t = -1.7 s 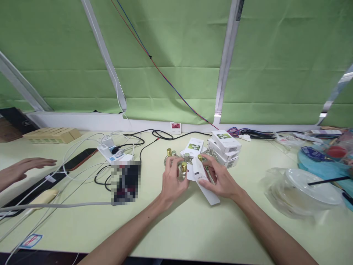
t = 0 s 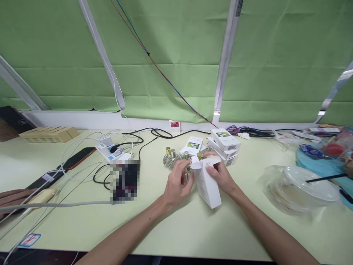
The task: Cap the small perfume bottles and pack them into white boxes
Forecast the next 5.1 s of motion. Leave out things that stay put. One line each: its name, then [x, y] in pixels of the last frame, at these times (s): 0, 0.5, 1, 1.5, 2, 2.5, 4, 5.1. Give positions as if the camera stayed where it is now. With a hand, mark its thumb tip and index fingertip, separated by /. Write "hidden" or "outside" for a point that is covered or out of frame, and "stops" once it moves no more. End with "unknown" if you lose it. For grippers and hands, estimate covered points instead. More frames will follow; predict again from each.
white perfume box with red print: [208, 183] [209, 184] [203, 183] [198, 181] [198, 181] [199, 180] [199, 180] [200, 183]
left hand: [190, 174]/[192, 164] [192, 177]/[194, 168] [183, 171]/[190, 177] [192, 170]/[186, 172] [199, 178]/[190, 168] [199, 178]/[190, 168] [198, 178]/[189, 163] [185, 165]/[184, 166]
right hand: [205, 166]/[204, 158] [207, 167]/[205, 157] [195, 187]/[201, 167] [192, 195]/[195, 171] [191, 196]/[193, 167] [191, 196]/[193, 161] [194, 204]/[195, 158] [201, 169]/[195, 170]

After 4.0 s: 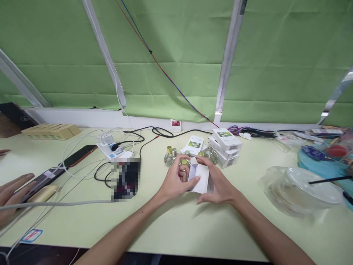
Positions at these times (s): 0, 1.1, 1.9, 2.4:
left hand: [200, 177]/[190, 162] [186, 164]/[185, 165] [187, 171]/[184, 159] [186, 172]/[188, 158]
right hand: [196, 203]/[196, 158] [203, 169]/[196, 169] [205, 165]/[201, 172] [205, 164]/[208, 174]

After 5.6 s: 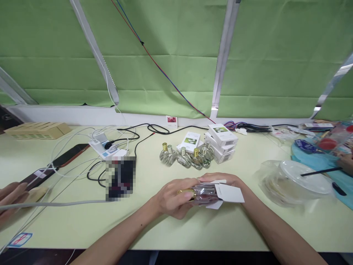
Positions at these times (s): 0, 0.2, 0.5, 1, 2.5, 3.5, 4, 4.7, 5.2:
white perfume box with red print: hidden [225, 191] [220, 187] [213, 184] [197, 178] stops
pink perfume bottle with gold cap: [203, 194] [202, 188] [197, 176] [191, 170] [185, 162] stops
left hand: [192, 200]/[195, 201] [191, 192]/[194, 184] [190, 182]/[190, 167] [189, 174]/[189, 160] [181, 154]/[180, 158] [182, 156]/[179, 152] [183, 156]/[181, 152] [194, 168]/[179, 149] [194, 169]/[183, 150]

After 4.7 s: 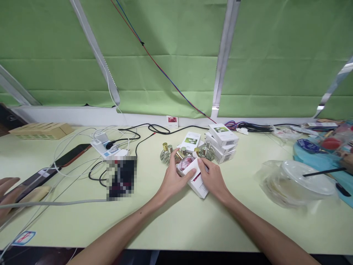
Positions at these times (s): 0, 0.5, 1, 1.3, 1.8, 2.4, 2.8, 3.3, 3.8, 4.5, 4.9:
left hand: [194, 168]/[179, 149] [195, 169]/[183, 150] [193, 168]/[184, 149] [193, 169]/[185, 151] [194, 170]/[186, 151] [193, 168]/[184, 152] [193, 168]/[184, 152] [194, 169]/[188, 157] [193, 170]/[190, 160] [195, 170]/[191, 166] [194, 170]/[191, 164]
right hand: [199, 160]/[196, 168] [198, 159]/[194, 164] [195, 161]/[191, 167] stops

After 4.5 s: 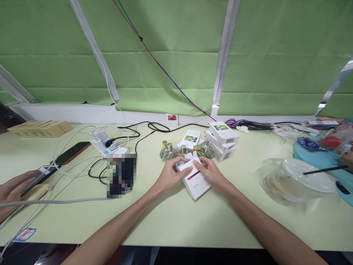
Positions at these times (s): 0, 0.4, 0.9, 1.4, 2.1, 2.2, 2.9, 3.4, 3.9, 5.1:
white perfume box with red print: [195, 180] [194, 178] [192, 174] [191, 166] [195, 168] stops
pink perfume bottle with gold cap: hidden hidden hidden [189, 158] [194, 161] stops
left hand: [194, 168]/[191, 164] [193, 168]/[191, 162] [191, 167]/[186, 153] [193, 170]/[178, 148] [197, 175]/[183, 151] [197, 175]/[183, 152] [199, 179]/[185, 156] [199, 179]/[189, 154] [201, 181]/[188, 154] [181, 162]/[187, 160]
right hand: [192, 161]/[193, 164] [193, 160]/[194, 164] [194, 160]/[195, 162] [196, 160]/[196, 158] [197, 160]/[197, 155] [199, 159]/[198, 155] [212, 155]/[208, 157] [212, 153]/[203, 156] [212, 153]/[202, 156] [211, 158]/[202, 157]

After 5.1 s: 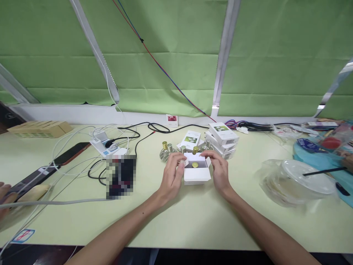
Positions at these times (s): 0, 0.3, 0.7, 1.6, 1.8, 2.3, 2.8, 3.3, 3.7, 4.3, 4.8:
left hand: [181, 163]/[187, 161] [182, 163]/[189, 162] [183, 164]/[188, 162] [182, 164]/[186, 165] [182, 163]/[186, 166] [195, 179]/[189, 166] [199, 180]/[191, 166] stops
right hand: [211, 159]/[202, 158] [206, 159]/[202, 157] [205, 160]/[201, 157] [204, 160]/[200, 158] [203, 160]/[200, 157] [202, 160]/[199, 157] [202, 159]/[201, 153] [202, 159]/[202, 155] [202, 160]/[203, 159] [202, 160]/[201, 156] [208, 160]/[204, 160]

